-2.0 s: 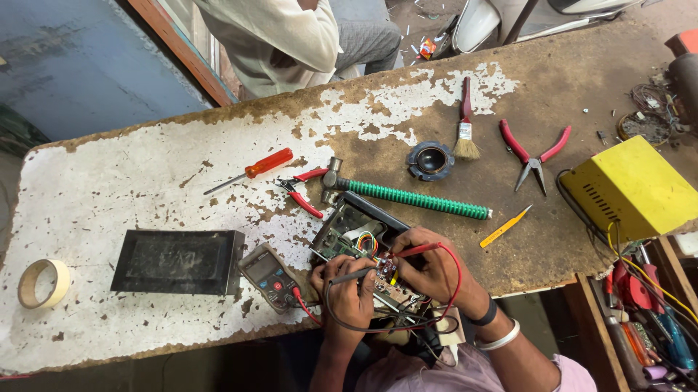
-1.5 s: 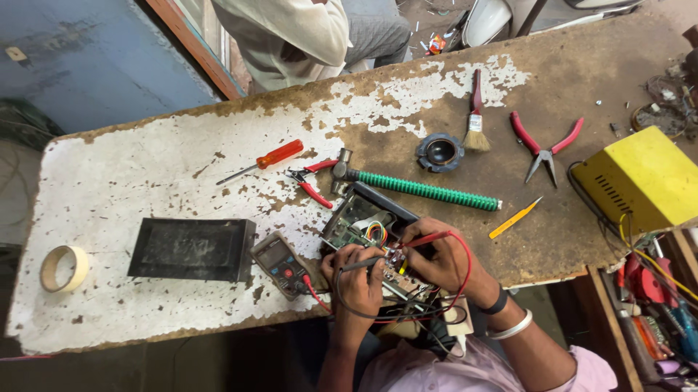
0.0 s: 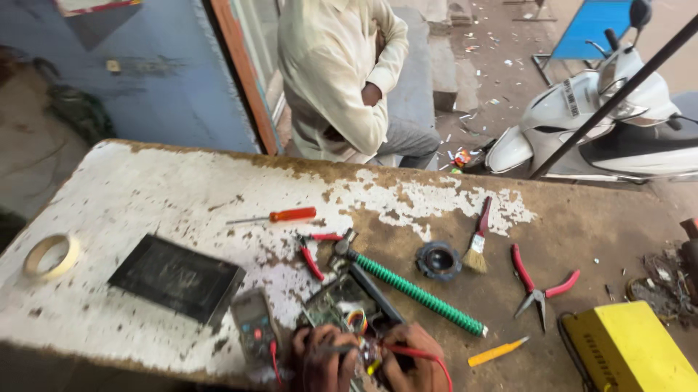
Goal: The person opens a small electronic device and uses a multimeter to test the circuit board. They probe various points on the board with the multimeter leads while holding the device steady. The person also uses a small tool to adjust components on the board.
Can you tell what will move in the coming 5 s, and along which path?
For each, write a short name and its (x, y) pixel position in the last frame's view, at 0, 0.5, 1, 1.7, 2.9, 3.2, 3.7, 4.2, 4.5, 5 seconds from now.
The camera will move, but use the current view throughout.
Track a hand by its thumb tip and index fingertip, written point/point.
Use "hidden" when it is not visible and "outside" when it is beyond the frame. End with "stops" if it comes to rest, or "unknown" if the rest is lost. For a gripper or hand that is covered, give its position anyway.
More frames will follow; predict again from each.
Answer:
red multimeter probe: (408, 352) (399, 357) (387, 343) (412, 352) outside outside outside outside stops
black multimeter probe: (338, 350) (332, 342) (332, 345) (331, 323) (337, 351) stops
left hand: (358, 351)/(355, 341) (353, 351)/(352, 342) (353, 353)/(352, 345) (354, 336)/(348, 329) (359, 351)/(351, 345) stops
right hand: (388, 351)/(392, 344) (385, 374)/(385, 361) (374, 351)/(380, 340) (390, 365)/(391, 354) (401, 380)/(412, 380) (398, 379)/(407, 378) (406, 384)/(419, 382) (398, 385)/(409, 382) stops

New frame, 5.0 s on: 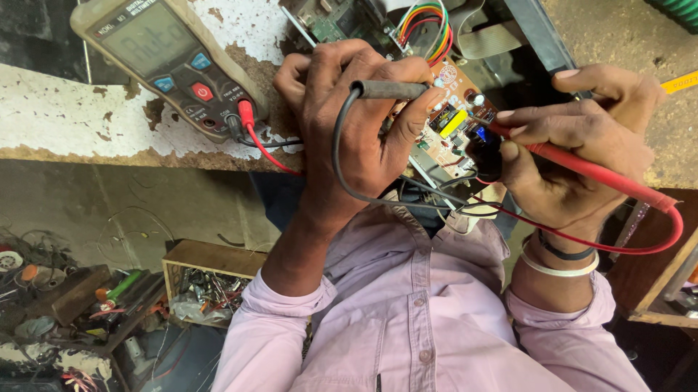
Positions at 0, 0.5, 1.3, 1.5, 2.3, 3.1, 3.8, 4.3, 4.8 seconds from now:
red multimeter probe: (580, 166) (588, 163) (586, 165) (586, 164) (587, 163) (604, 164) (549, 199) (549, 193) (549, 192)
right hand: (501, 138)/(521, 130) (508, 135)/(530, 131) (504, 134)/(525, 130) (503, 137)/(526, 129) (506, 134)/(527, 126) (509, 136)/(533, 133) (473, 163)/(497, 156) (470, 156)/(499, 146) (468, 155)/(498, 148)

